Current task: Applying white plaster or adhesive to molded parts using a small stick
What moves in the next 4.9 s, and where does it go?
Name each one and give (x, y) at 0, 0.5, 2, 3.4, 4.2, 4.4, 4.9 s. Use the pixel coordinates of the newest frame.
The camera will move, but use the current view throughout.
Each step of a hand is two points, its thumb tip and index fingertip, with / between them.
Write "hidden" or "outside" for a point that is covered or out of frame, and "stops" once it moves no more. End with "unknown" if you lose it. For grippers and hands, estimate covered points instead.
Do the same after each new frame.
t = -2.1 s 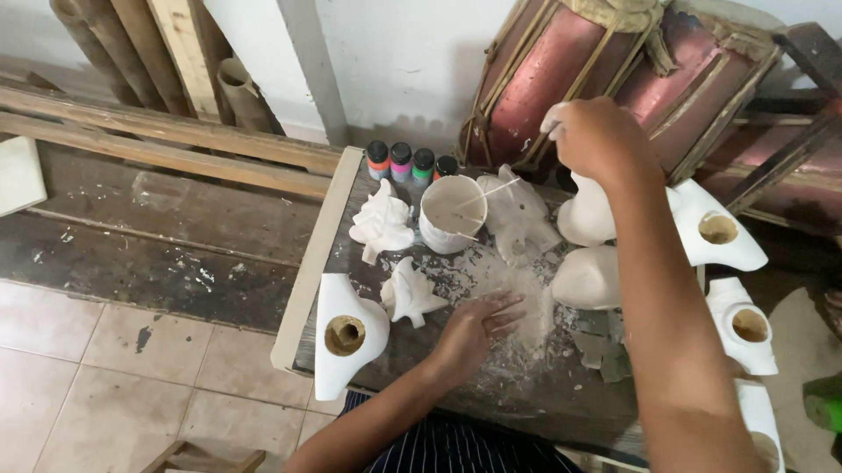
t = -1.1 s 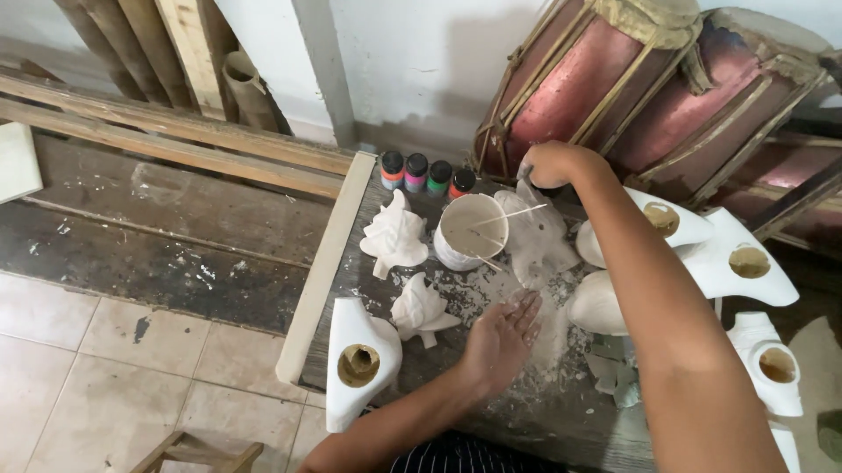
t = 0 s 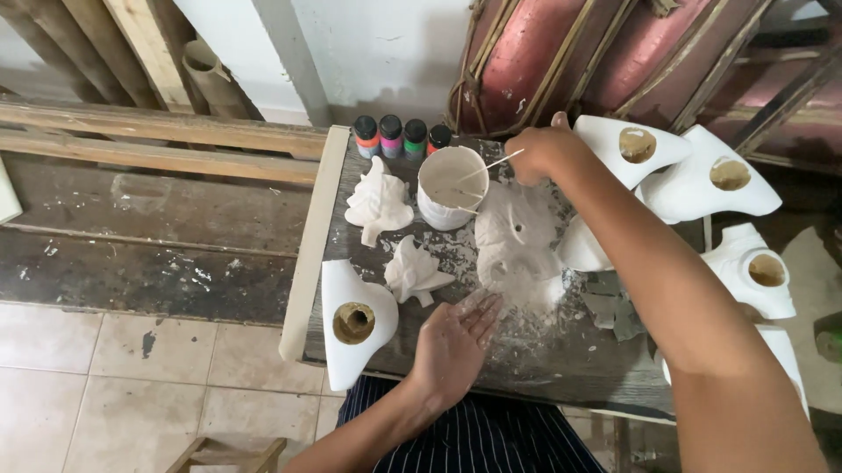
large grey-white molded head with an eye hole: (514, 240) (508, 272) (508, 265) stops
left hand: (449, 303)/(484, 290) (435, 325)/(466, 313) (474, 292)/(473, 283) (451, 280)/(454, 272) (454, 270)/(452, 256) stops
right hand: (537, 163)/(536, 180) (541, 205)/(537, 209) (476, 158)/(480, 157) (485, 205)/(480, 192) (483, 211)/(473, 205) (486, 211)/(473, 204) (489, 205)/(473, 205)

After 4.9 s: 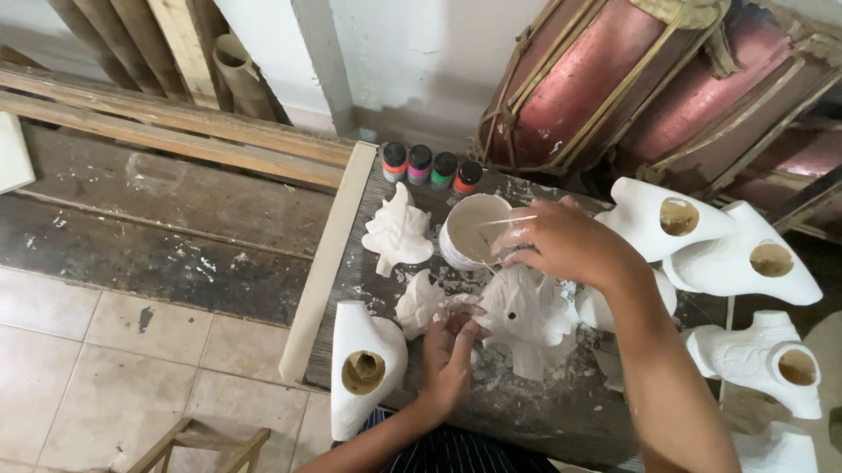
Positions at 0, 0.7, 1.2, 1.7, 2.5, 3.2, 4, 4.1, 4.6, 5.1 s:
thin plaster-coated brush with a bluish handle: (483, 239) (480, 237) (485, 244) (568, 315) (555, 312) (558, 305) (560, 301) (555, 311) (558, 296) (556, 303)
long thin white stick: (507, 221) (518, 204) stops
left hand: (470, 322)/(472, 308) (476, 357)/(476, 340) (483, 387)/(485, 374) (476, 384)/(474, 374) (482, 379)/(478, 359) (485, 371)/(483, 354) stops
right hand: (512, 258)/(495, 254) (493, 236)/(490, 219) (499, 242)/(494, 230) (651, 329)/(639, 323) (608, 316)/(599, 307) (611, 307)/(598, 301) (600, 304)/(585, 300) (597, 309)/(582, 302) (606, 307)/(595, 299) (610, 303)/(598, 300)

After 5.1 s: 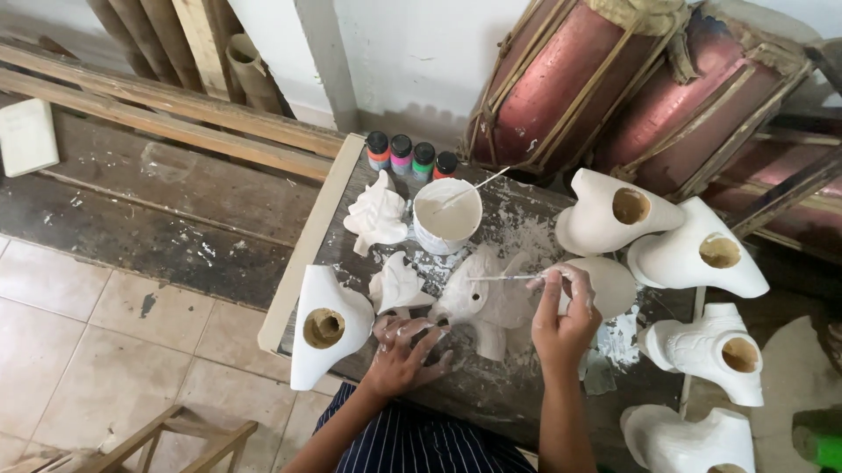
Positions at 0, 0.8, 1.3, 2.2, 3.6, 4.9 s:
thin plaster-coated brush with a bluish handle: (510, 277) (495, 290) (498, 301) (522, 283) (455, 219) (468, 221)
left hand: (452, 353)/(446, 328) (448, 349)/(444, 331) (444, 352)/(450, 344) (467, 323)/(456, 292) (469, 328)/(454, 289) (429, 381)/(430, 364)
right hand: (555, 274)/(547, 274) (533, 281)/(520, 291) (537, 293)/(526, 297) (566, 290)/(554, 285) (460, 212)/(460, 202) (411, 305)/(377, 251)

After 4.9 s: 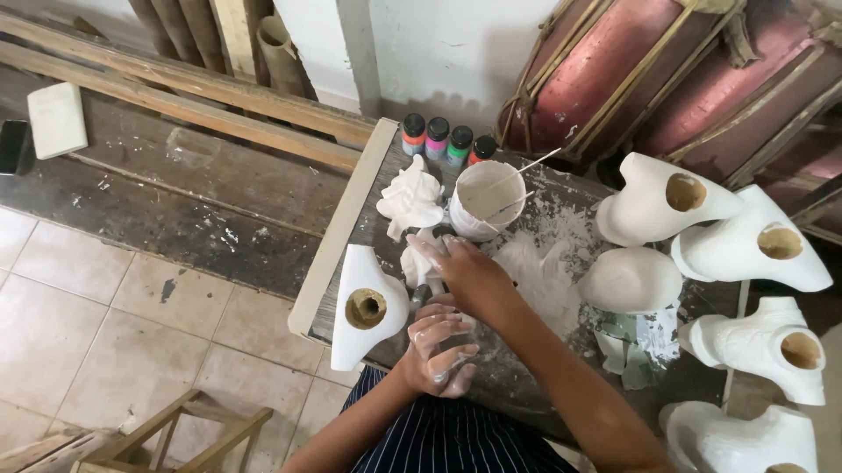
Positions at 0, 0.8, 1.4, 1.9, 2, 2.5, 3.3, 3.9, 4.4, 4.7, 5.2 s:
small white molded head: (421, 264) (427, 264) (499, 289) (547, 218) (545, 209) (537, 200) (540, 207) stops
thin plaster-coated brush with a bluish handle: (508, 206) (508, 206) (508, 206) (508, 206) (508, 206) (508, 206) (508, 202) (546, 204) (600, 281) (603, 269) (609, 271)
left hand: (469, 367)/(471, 350) (470, 372)/(471, 358) (466, 368)/(468, 343) (467, 302)/(470, 275) (465, 300)/(469, 273) (465, 293)/(467, 266) (462, 290)/(467, 266) (463, 288)/(466, 265) (467, 293)/(470, 267) (473, 298)/(475, 271) (476, 298)/(478, 271)
right hand: (445, 291)/(412, 236) (433, 295)/(422, 246) (511, 344)/(496, 261) (527, 254)/(553, 190) (521, 246)/(550, 184) (512, 224)/(542, 180) (510, 195)/(513, 191) (601, 200)/(592, 197) (658, 289)/(648, 291) (650, 280)/(640, 282) (665, 286)/(652, 282)

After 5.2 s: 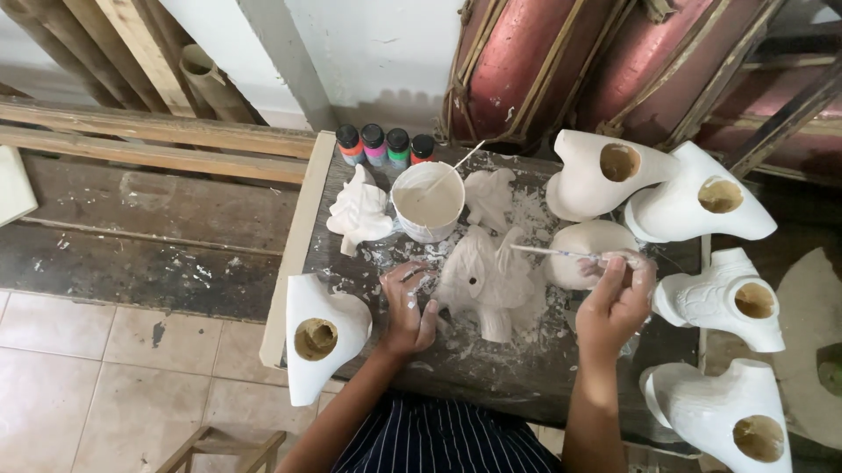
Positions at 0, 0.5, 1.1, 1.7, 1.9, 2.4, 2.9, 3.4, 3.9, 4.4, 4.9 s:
thin plaster-coated brush with a bluish handle: (559, 252) (556, 252) (557, 250) (557, 271) (561, 252) (549, 275) (555, 258) (564, 241) (551, 254) (552, 268) (550, 264)
right hand: (616, 259)/(604, 255) (616, 258)/(604, 254) (608, 251)/(598, 251) (616, 258)/(601, 262) (613, 249)/(602, 248) (604, 259)/(591, 266) (614, 257)/(598, 256) (609, 237)/(602, 240) (607, 238)/(593, 244) (602, 244)/(590, 254) (609, 253)/(595, 256)

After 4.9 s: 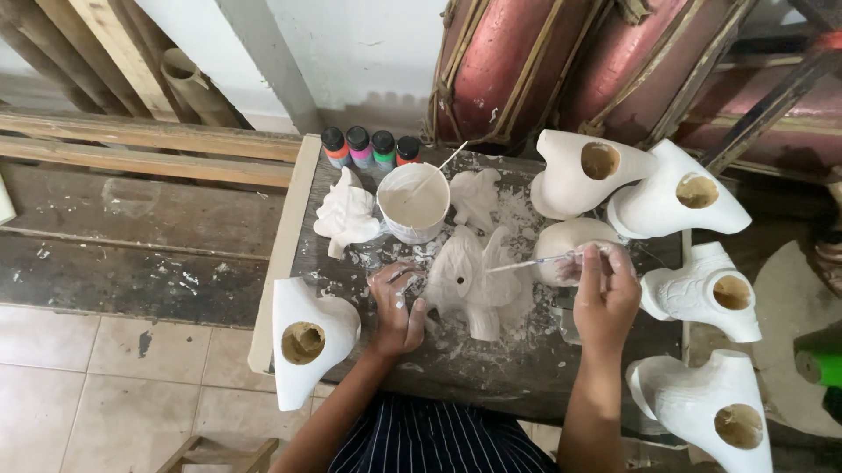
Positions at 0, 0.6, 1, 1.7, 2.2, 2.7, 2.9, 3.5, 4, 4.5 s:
thin plaster-coated brush with a bluish handle: (534, 261) (527, 279) (534, 274) (540, 277) (546, 252) (544, 283) (553, 249) (554, 275) (545, 253) (537, 269)
right hand: (591, 250)/(578, 252) (574, 254)/(560, 263) (584, 255)/(570, 257) (603, 269)/(587, 275) (599, 248)/(591, 247) (596, 256)/(583, 266) (606, 246)/(591, 251) (614, 255)/(600, 263) (607, 254)/(592, 254) (589, 255)/(575, 256)

